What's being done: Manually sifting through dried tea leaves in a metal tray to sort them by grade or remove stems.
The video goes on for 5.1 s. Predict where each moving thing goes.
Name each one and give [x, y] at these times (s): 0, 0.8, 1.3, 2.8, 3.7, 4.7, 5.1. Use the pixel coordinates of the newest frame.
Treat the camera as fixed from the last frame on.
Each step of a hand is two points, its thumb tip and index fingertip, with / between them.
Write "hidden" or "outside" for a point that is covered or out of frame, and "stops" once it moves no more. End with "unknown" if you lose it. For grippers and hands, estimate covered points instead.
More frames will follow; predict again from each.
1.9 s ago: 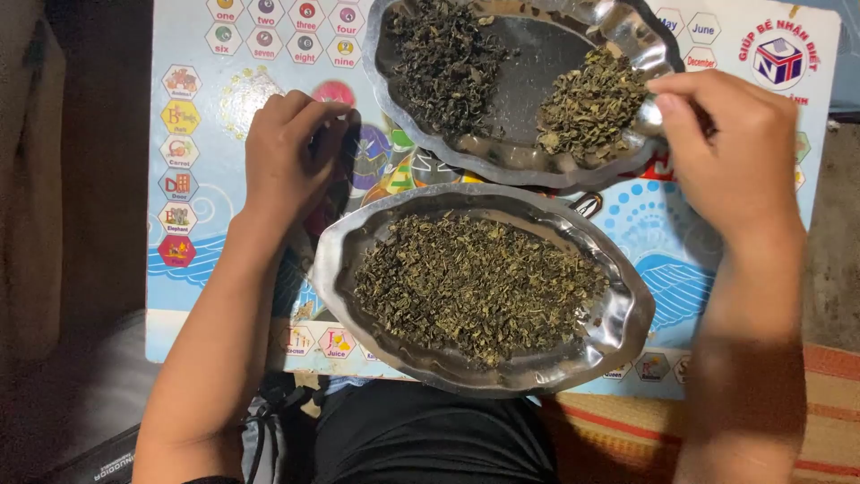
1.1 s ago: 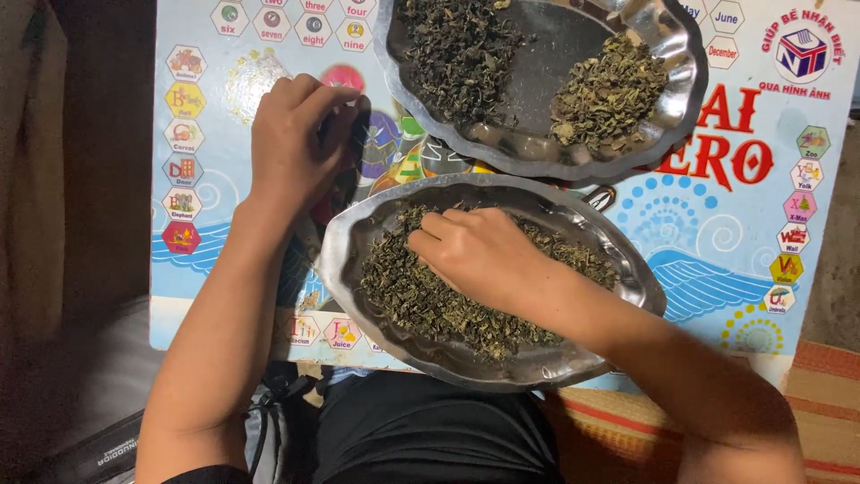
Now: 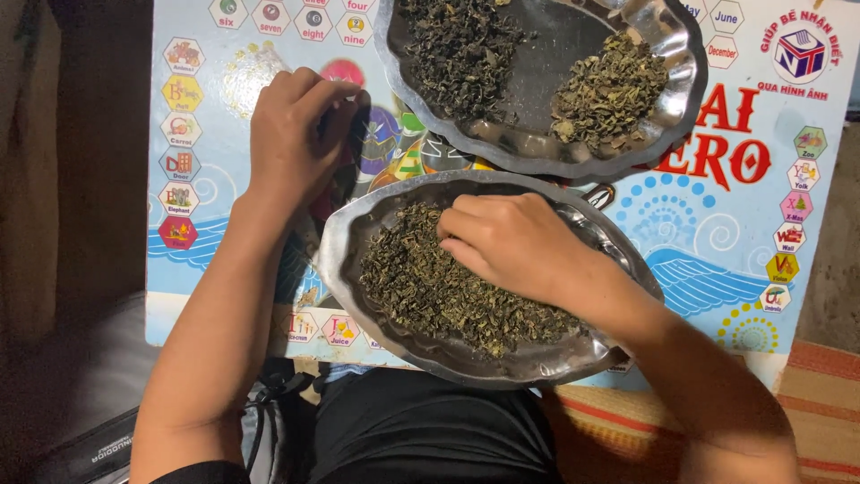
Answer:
heap of small dried tea leaves: [464, 285] [464, 285] [464, 285] [464, 285] [515, 275] [481, 267] [491, 261]
left hand: [354, 100]/[353, 93] [351, 100]/[353, 92] [350, 103]/[353, 90] [357, 103]/[364, 95] [483, 278]/[504, 259] [476, 301]/[463, 239] [498, 286]/[512, 260]
right hand: [445, 245]/[452, 238] [426, 260]/[431, 258] [512, 184]/[507, 189] [535, 270]/[543, 271] [563, 218]/[572, 222] [509, 310]/[545, 242] [511, 286]/[509, 249]

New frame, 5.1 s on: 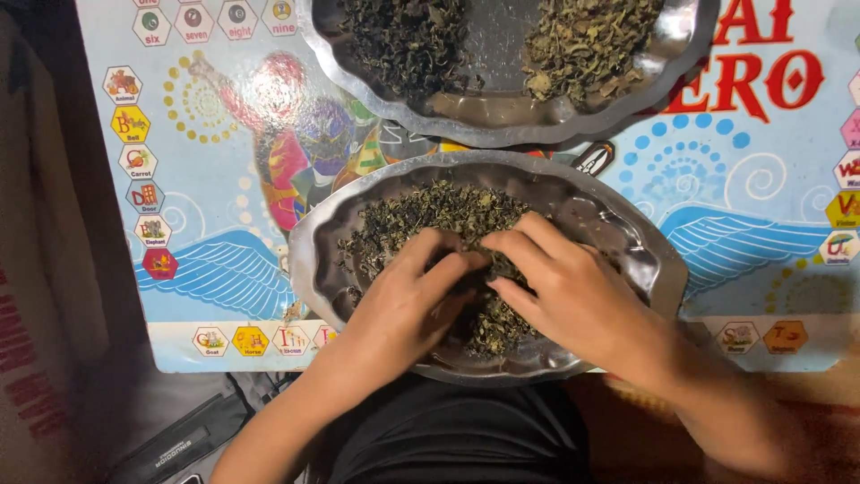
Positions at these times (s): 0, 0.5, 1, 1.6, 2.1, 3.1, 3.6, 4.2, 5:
left hand: [473, 288]/[482, 258] [453, 302]/[468, 276] [436, 279]/[445, 254] [439, 260]/[440, 251] [368, 36]/[362, 36] [448, 248]/[439, 241] [428, 247]/[442, 239] [355, 20]/[351, 9] [508, 300]/[522, 274]
right hand: [495, 282]/[486, 242] [496, 288]/[499, 259] [557, 241]/[560, 232] [536, 238]/[541, 230] [529, 247]/[530, 235] [534, 247]/[537, 233] [538, 246]/[540, 234] [549, 303]/[553, 308] [537, 296]/[544, 285]

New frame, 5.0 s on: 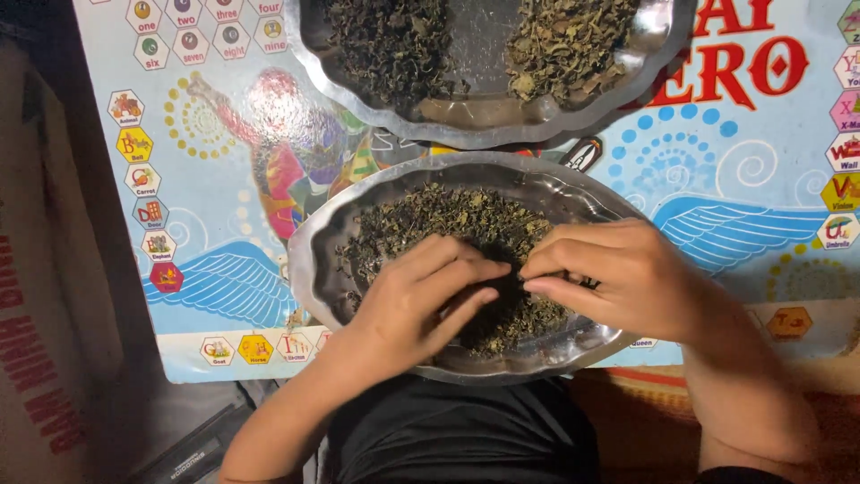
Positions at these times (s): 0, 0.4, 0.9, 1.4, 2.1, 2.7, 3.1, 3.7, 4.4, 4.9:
small curled tea leaf clump: hidden [513, 291] [513, 284] [537, 239] hidden hidden hidden hidden hidden hidden
left hand: [495, 294]/[508, 268] [505, 303]/[514, 278] [491, 285]/[501, 259] [377, 55]/[390, 35] [275, 101]/[279, 84] [287, 110]/[290, 98] [288, 107]/[290, 97] [292, 112]/[291, 102] stops
right hand: [526, 289]/[532, 278] [527, 301]/[530, 287] [524, 293]/[522, 282] [545, 240]/[545, 233] [594, 111]/[598, 97] [479, 282]/[476, 266] [505, 269]/[499, 254] [498, 223]/[505, 218] [478, 229]/[465, 220] [473, 228]/[471, 222]

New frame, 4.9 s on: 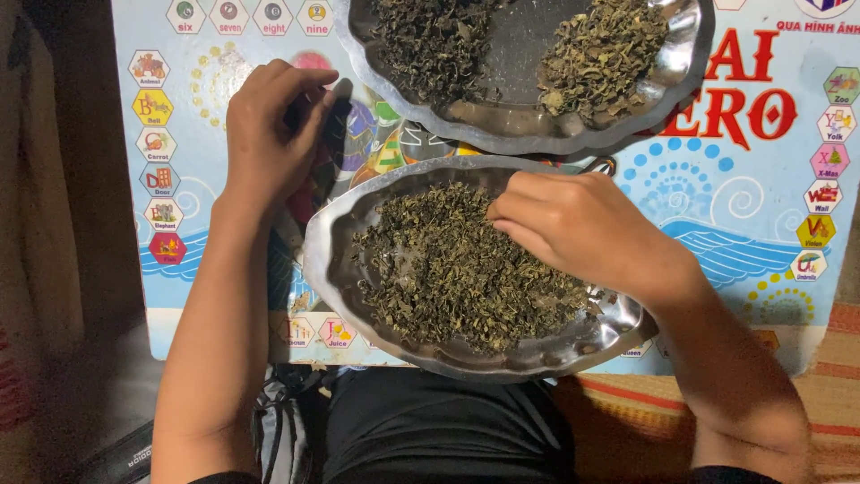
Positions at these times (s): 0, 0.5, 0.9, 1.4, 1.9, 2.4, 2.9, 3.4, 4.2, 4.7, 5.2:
right hand: [498, 225]/[498, 219] [707, 62]/[696, 59] [625, 135]/[623, 134] [525, 213]/[524, 201] [518, 207]/[530, 213] [570, 153]/[567, 154] [673, 63]/[661, 63] [511, 233]/[509, 228] [517, 213]/[517, 215] [502, 231]/[514, 226] [493, 148]/[488, 155]

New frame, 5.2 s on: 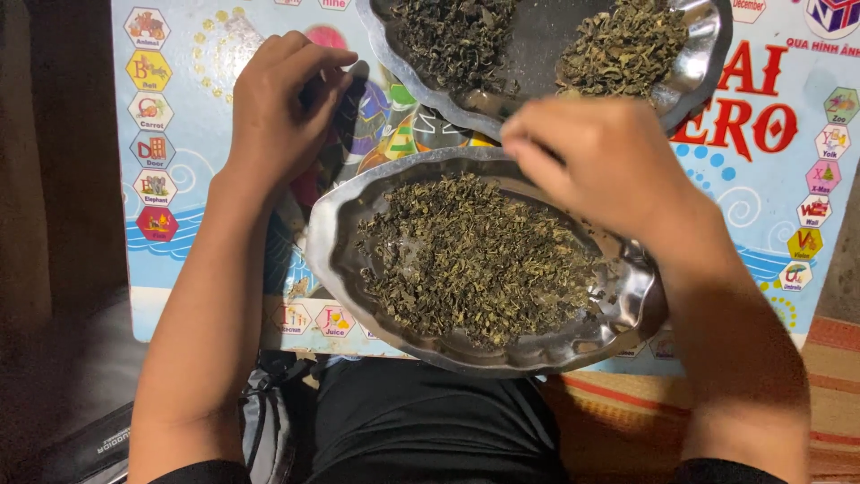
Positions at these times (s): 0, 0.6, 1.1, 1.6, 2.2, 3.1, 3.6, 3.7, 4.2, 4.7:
right hand: [513, 141]/[507, 148] [543, 69]/[545, 79] [436, 286]/[436, 285] [439, 286]/[430, 293] [483, 261]/[460, 254] [491, 232]/[496, 221] [672, 76]/[670, 61] [732, 56]/[720, 47] [560, 245]/[556, 239] [551, 241]/[559, 241]

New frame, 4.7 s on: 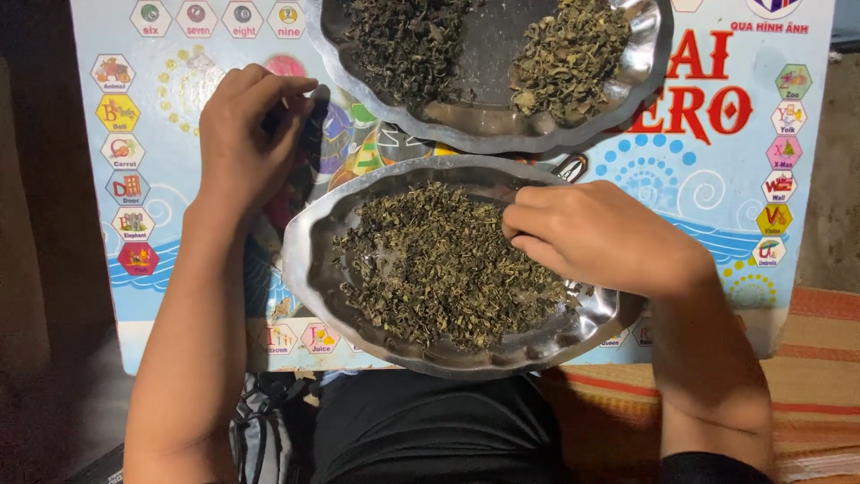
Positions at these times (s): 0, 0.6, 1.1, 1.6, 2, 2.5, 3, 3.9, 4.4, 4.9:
right hand: [519, 242]/[526, 241] [455, 19]/[447, 12] [466, 202]/[470, 200] [453, 198]/[455, 195] [436, 8]/[439, 23] [418, 220]/[426, 215] [423, 206]/[424, 214] [423, 187]/[429, 191] [425, 99]/[428, 111] [404, 119]/[402, 120]

